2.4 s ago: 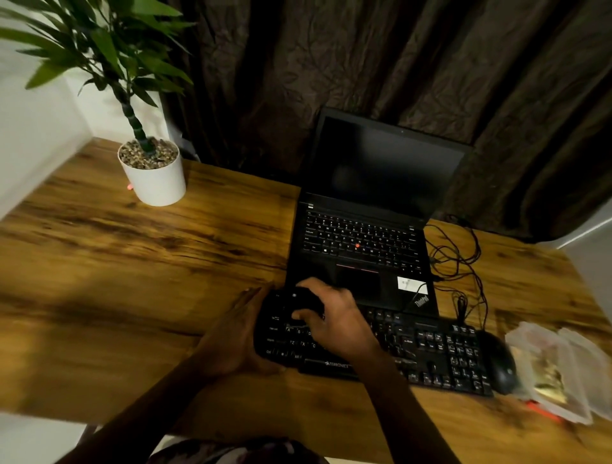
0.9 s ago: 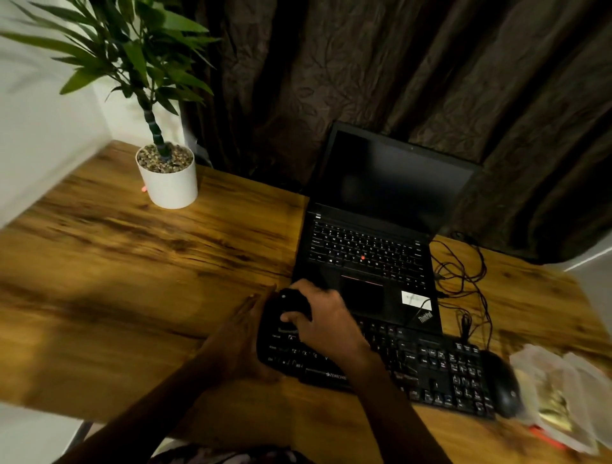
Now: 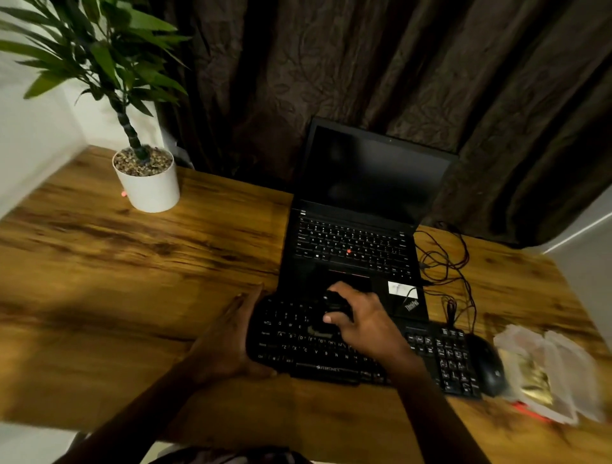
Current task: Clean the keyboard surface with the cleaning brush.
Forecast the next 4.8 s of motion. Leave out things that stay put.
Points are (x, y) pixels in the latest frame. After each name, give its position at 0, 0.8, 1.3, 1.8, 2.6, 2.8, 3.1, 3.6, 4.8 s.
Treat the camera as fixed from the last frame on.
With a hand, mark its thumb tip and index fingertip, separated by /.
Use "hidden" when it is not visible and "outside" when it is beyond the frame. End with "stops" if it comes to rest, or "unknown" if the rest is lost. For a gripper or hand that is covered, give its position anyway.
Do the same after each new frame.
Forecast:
small black cleaning brush: (330, 310) (358, 315) (393, 318) (374, 306) (312, 295) (327, 296) (333, 296) (315, 295) (297, 308)
right hand: (325, 314)/(323, 297) (353, 320)/(354, 301) (387, 323)/(388, 304) (368, 310)/(371, 290) (303, 303)/(302, 286) (322, 301)/(320, 282) (324, 304)/(324, 282) (311, 298)/(311, 281) (292, 312)/(291, 292)

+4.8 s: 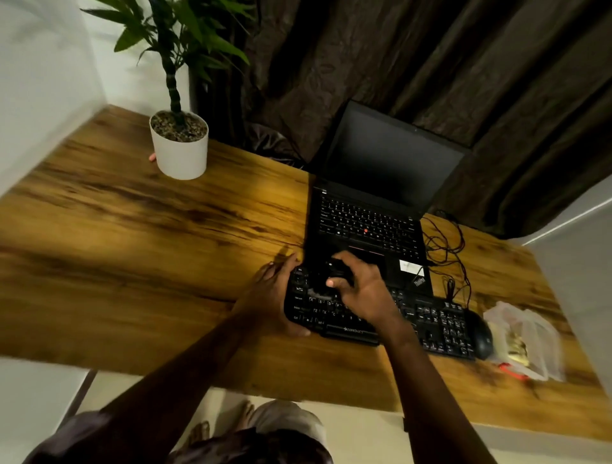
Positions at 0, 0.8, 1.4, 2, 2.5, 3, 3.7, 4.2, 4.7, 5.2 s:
small black cleaning brush: (334, 276) (321, 277) (340, 281) (348, 286) (360, 288) (365, 290) (388, 298) (403, 301) (408, 300) (421, 302)
right hand: (329, 279)/(329, 261) (317, 280)/(318, 265) (336, 285)/(337, 271) (345, 291)/(346, 276) (357, 294)/(358, 277) (362, 294)/(365, 280) (387, 303)/(388, 288) (402, 307)/(403, 291) (408, 305)/(406, 289) (422, 307)/(421, 290)

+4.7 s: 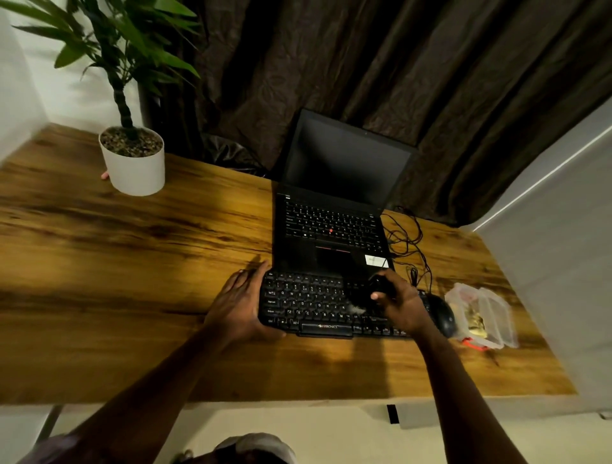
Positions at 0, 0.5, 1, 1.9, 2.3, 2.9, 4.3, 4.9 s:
small black cleaning brush: (374, 290) (386, 291) (398, 295) (382, 299) (397, 302) (382, 301) (379, 298) (367, 300)
right hand: (375, 295)/(372, 280) (388, 295)/(385, 279) (398, 299)/(395, 282) (382, 304)/(382, 287) (396, 309)/(394, 292) (383, 306)/(379, 287) (379, 305)/(374, 286) (367, 306)/(362, 286)

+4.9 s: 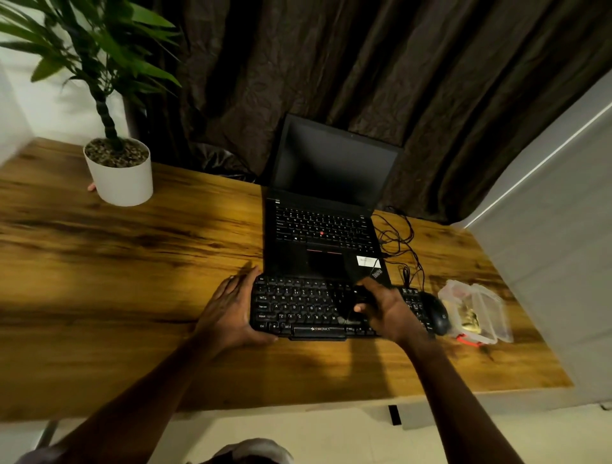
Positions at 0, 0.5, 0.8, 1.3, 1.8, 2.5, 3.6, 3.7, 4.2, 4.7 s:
small black cleaning brush: (359, 300) (346, 299) (315, 296) (300, 295) (288, 293) (279, 295) (305, 302) (306, 302) (327, 304) (342, 307)
right hand: (359, 307)/(353, 287) (346, 302)/(342, 284) (313, 301)/(310, 285) (293, 298)/(292, 279) (283, 296)/(282, 279) (278, 298)/(274, 279) (300, 306)/(296, 286) (301, 307)/(296, 286) (325, 309)/(321, 287) (340, 314)/(335, 295)

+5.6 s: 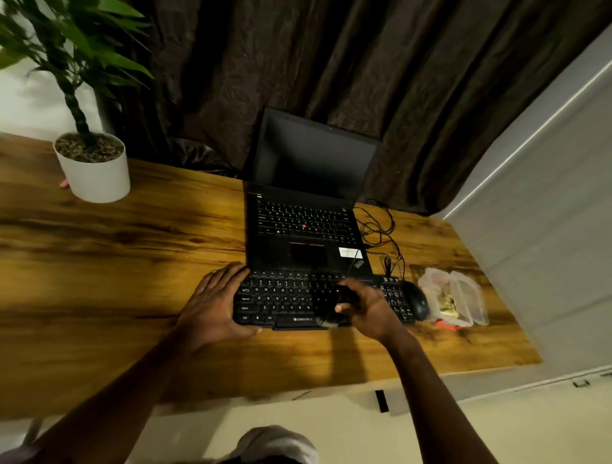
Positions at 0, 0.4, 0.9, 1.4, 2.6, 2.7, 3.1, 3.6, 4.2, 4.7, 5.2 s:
small black cleaning brush: (339, 301) (337, 295) (348, 295) (359, 297) (403, 299) (410, 300) (400, 299) (391, 296) (392, 283) (390, 277) (390, 277)
left hand: (262, 330)/(248, 265) (274, 323)/(260, 280) (297, 329)/(284, 306) (296, 329)/(284, 307) (329, 340)/(321, 317) (327, 339)/(321, 317) (321, 337)/(320, 317) stops
right hand: (338, 309)/(336, 288) (335, 302)/(332, 284) (346, 300)/(341, 285) (357, 302)/(351, 285) (400, 306)/(394, 290) (407, 307)/(399, 290) (395, 306)/(387, 284) (383, 302)/(377, 282) (390, 289)/(387, 271) (390, 283)/(386, 267) (388, 284)/(384, 267)

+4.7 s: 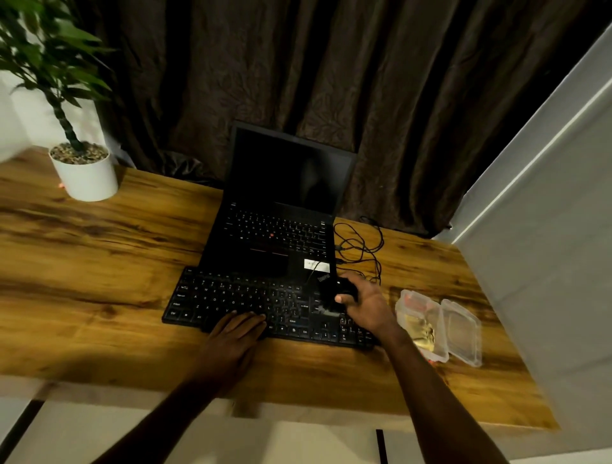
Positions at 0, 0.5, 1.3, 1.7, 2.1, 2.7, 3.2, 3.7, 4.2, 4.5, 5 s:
small black cleaning brush: (340, 291) (340, 291) (325, 289) (337, 287) (344, 282) (361, 282) (374, 283) (369, 280) (372, 281) (362, 281) (363, 282)
right hand: (339, 297)/(337, 279) (338, 297)/(335, 279) (319, 297)/(317, 273) (336, 295)/(331, 274) (343, 288)/(340, 267) (359, 293)/(352, 271) (376, 292)/(369, 274) (370, 289)/(365, 268) (374, 289)/(370, 271) (364, 287)/(360, 271) (363, 289)/(358, 271)

